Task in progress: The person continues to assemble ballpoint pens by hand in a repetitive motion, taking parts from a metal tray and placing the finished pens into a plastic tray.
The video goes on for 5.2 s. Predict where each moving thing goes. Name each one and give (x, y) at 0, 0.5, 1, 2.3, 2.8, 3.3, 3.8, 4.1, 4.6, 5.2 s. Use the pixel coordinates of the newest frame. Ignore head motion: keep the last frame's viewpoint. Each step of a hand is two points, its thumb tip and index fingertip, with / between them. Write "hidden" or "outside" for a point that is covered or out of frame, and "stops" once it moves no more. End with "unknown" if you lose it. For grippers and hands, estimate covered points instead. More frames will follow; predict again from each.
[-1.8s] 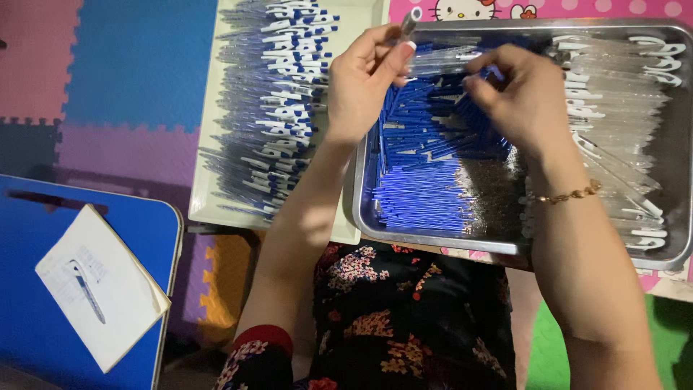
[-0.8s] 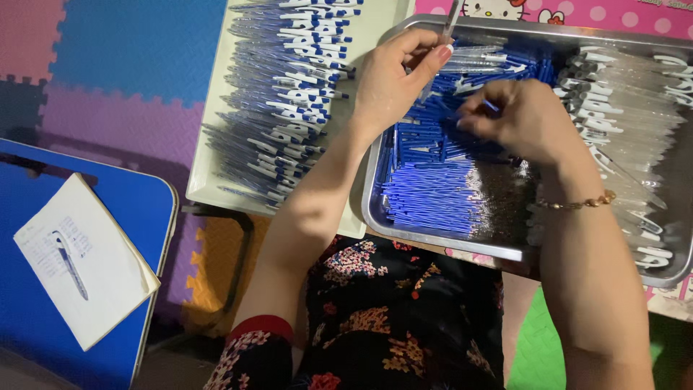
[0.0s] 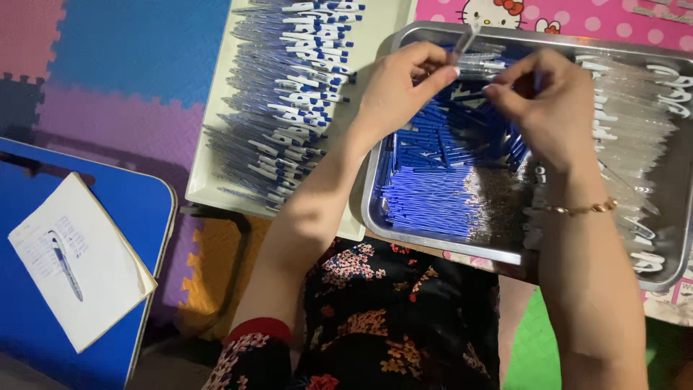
clear pen barrel with white clip: (456, 54) (462, 73) (461, 79) (464, 82) (465, 83) (455, 60) (463, 75) (465, 76) stops
thin blue ink refill: (498, 79) hidden hidden (620, 38) (542, 57) hidden hidden hidden hidden hidden
thin blue ink refill: hidden hidden hidden (609, 92) (615, 86) (621, 81) (627, 76) (612, 82) (612, 82) (607, 79)
blue plastic pen plunger: hidden hidden hidden hidden hidden hidden (563, 46) (545, 53) (544, 52) (528, 63)
left hand: (454, 72)/(455, 63) (459, 89)/(463, 74) (459, 91)/(460, 78) (462, 95)/(462, 84) (459, 96)/(464, 86) (456, 76)/(452, 67) (460, 90)/(460, 76) (461, 91)/(461, 80) stops
right hand: (484, 87)/(501, 86) (519, 68)/(521, 73) (507, 68)/(498, 56) (562, 50)/(579, 59) (499, 68)/(515, 65) (441, 144)/(462, 146) (570, 49)/(592, 25) (553, 56)/(584, 36) (553, 51)/(582, 43) (549, 46)/(566, 59)

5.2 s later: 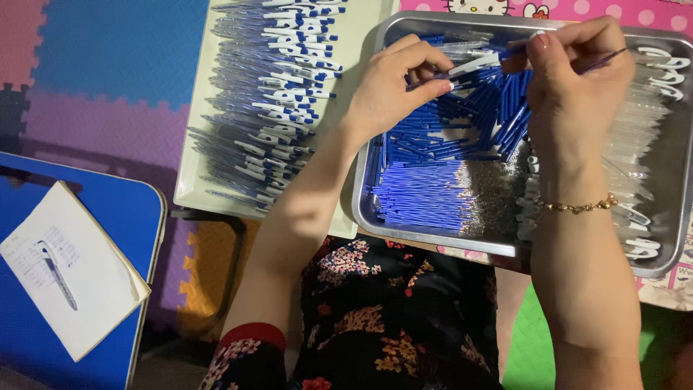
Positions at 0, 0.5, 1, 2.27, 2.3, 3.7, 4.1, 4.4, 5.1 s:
clear pen barrel with white clip: (453, 73) (454, 71) (463, 64) (461, 66) (461, 66) (291, 55) (258, 97) hidden hidden
thin blue ink refill: (597, 64) (589, 59) (601, 56) (578, 58) (578, 59) (562, 59) (545, 61) (504, 81) (535, 61)
left hand: (448, 84)/(450, 72) (448, 83)/(448, 76) (446, 80)/(456, 60) (443, 81)/(453, 62) (443, 81)/(454, 62) (279, 67)/(289, 63) (245, 106)/(248, 94) (272, 85)/(276, 80) (414, 77)/(420, 59)
right hand: (535, 32)/(554, 45) (529, 37)/(551, 48) (548, 25)/(558, 35) (518, 37)/(526, 53) (516, 37)/(524, 54) (519, 34)/(519, 49) (504, 37)/(507, 56) (471, 85)/(474, 83) (510, 56)/(514, 65)

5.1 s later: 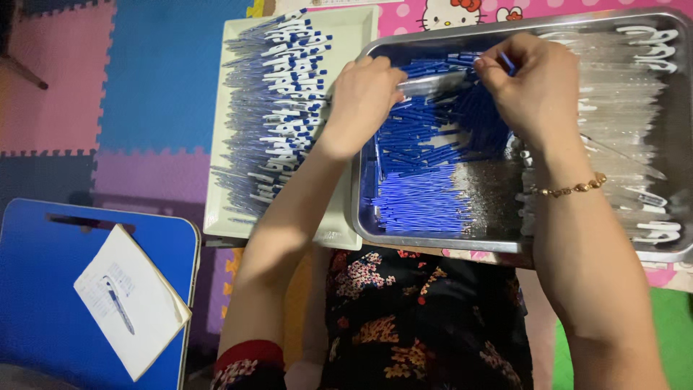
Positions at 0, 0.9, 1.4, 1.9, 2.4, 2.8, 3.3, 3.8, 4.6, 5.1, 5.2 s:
clear pen barrel with white clip: (422, 82) (385, 62) (385, 60) (388, 60) (405, 63) (430, 89) (431, 112) (430, 110) (432, 103) (435, 106) (435, 108)
thin blue ink refill: (506, 62) hidden hidden hidden hidden (517, 103) (507, 84) (506, 110) (543, 66) (536, 75) (530, 76)
thin blue ink refill: hidden (416, 183) (450, 153) (465, 152) (482, 150) (497, 131) (479, 109) (489, 135) (504, 72) stops
left hand: (401, 94)/(403, 77) (382, 74)/(391, 55) (379, 70)/(396, 54) (381, 73)/(397, 61) (395, 82)/(406, 72) (422, 109)/(430, 99) (440, 127)/(438, 128) (442, 127)/(442, 127) (433, 113)/(442, 87) (437, 117)/(446, 88) (437, 117)/(450, 89)
right hand: (480, 61)/(486, 68) (421, 206)/(429, 192) (453, 173)/(464, 171) (469, 168)/(482, 157) (470, 160)/(479, 159) (475, 141)/(476, 140) (454, 110)/(467, 109) (468, 150)/(478, 147) (470, 73)/(481, 79) (470, 86)/(480, 89) (468, 89)/(475, 88)

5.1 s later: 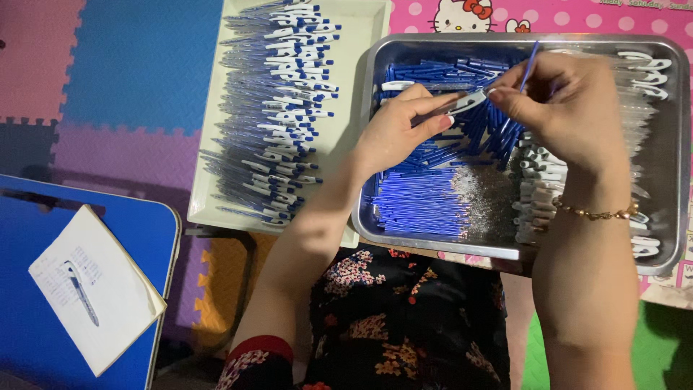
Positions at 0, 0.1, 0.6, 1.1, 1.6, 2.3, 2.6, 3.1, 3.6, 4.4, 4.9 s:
clear pen barrel with white clip: (447, 108) (447, 110) (449, 111) (447, 101) (420, 68) (416, 67) (438, 91) (441, 93) (442, 97) stops
thin blue ink refill: (554, 87) (549, 87) (606, 71) hidden hidden hidden (571, 62) (564, 69) (561, 77) (547, 77) (549, 73)
thin blue ink refill: (523, 85) (520, 83) (562, 49) hidden hidden hidden hidden hidden hidden hidden hidden
blue plastic pen plunger: hidden hidden hidden hidden hidden hidden (521, 48) (511, 59) (492, 67) (479, 72) hidden
left hand: (449, 119)/(459, 91) (448, 119)/(463, 92) (448, 121)/(470, 106) (443, 116)/(442, 135) (415, 84)/(425, 64) (414, 82)/(425, 66) (432, 103)/(446, 82) (437, 106)/(448, 87) (437, 108)/(450, 89) (440, 112)/(450, 88) (441, 112)/(451, 90)
right hand: (487, 91)/(498, 95) (486, 94)/(493, 94) (554, 40)/(548, 31) (477, 81)/(477, 47) (447, 139)/(456, 128) (468, 127)/(463, 127) (509, 57)/(518, 52) (497, 60)/(527, 62) (507, 49)/(519, 50) (481, 65)/(495, 74) (479, 71)/(489, 76)

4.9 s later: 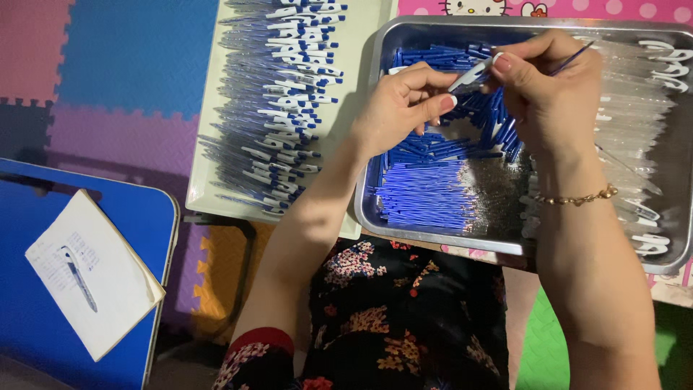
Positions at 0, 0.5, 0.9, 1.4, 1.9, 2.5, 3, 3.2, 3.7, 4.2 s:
clear pen barrel with white clip: (453, 87) (454, 84) (454, 89) (453, 89) (454, 89) (456, 82) (469, 88) stops
thin blue ink refill: (568, 61) (568, 62) (568, 61) (573, 57) (575, 55) (580, 59) (588, 52) (586, 53) (579, 55) (587, 56)
left hand: (451, 101)/(462, 78) (452, 101)/(463, 77) (451, 103)/(462, 78) (453, 104)/(463, 79) (453, 103)/(464, 79) (452, 100)/(459, 79) (451, 111)/(466, 82) stops
right hand: (494, 57)/(504, 64) (500, 47)/(510, 58) (499, 49)/(516, 59) (502, 48)/(515, 58) (507, 50)/(511, 57) (510, 48)/(502, 42) (521, 41)/(520, 57) (521, 41)/(524, 64) (512, 49)/(518, 69) (517, 49)/(518, 61)

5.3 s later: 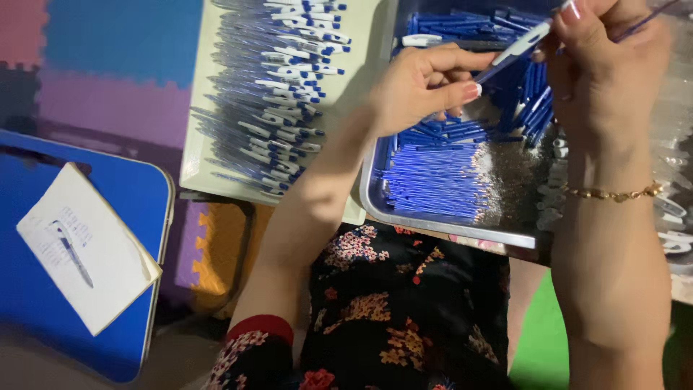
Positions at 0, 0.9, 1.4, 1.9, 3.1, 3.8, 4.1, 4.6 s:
clear pen barrel with white clip: (498, 65) (270, 44) hidden hidden hidden hidden hidden hidden
clear pen barrel with white clip: hidden (454, 64) (454, 64) (460, 58) (456, 45) (458, 72) (456, 83) (456, 80)
thin blue ink refill: (641, 23) (540, 46) (523, 52) hidden hidden (518, 108) (545, 84) (564, 54)
left hand: (475, 92)/(494, 59) (258, 46)/(266, 39) (394, 59)/(397, 53) (421, 58)/(424, 45) (464, 51)/(473, 38) (465, 79)/(482, 54) (460, 89)/(489, 60) (462, 87)/(486, 57)
right hand: (564, 10)/(558, 35) (506, 42)/(508, 44) (509, 57)/(518, 54) (476, 167)/(495, 152) (490, 156)/(495, 153) (505, 144)/(500, 135) (498, 108)/(500, 93) (513, 64)/(508, 54)

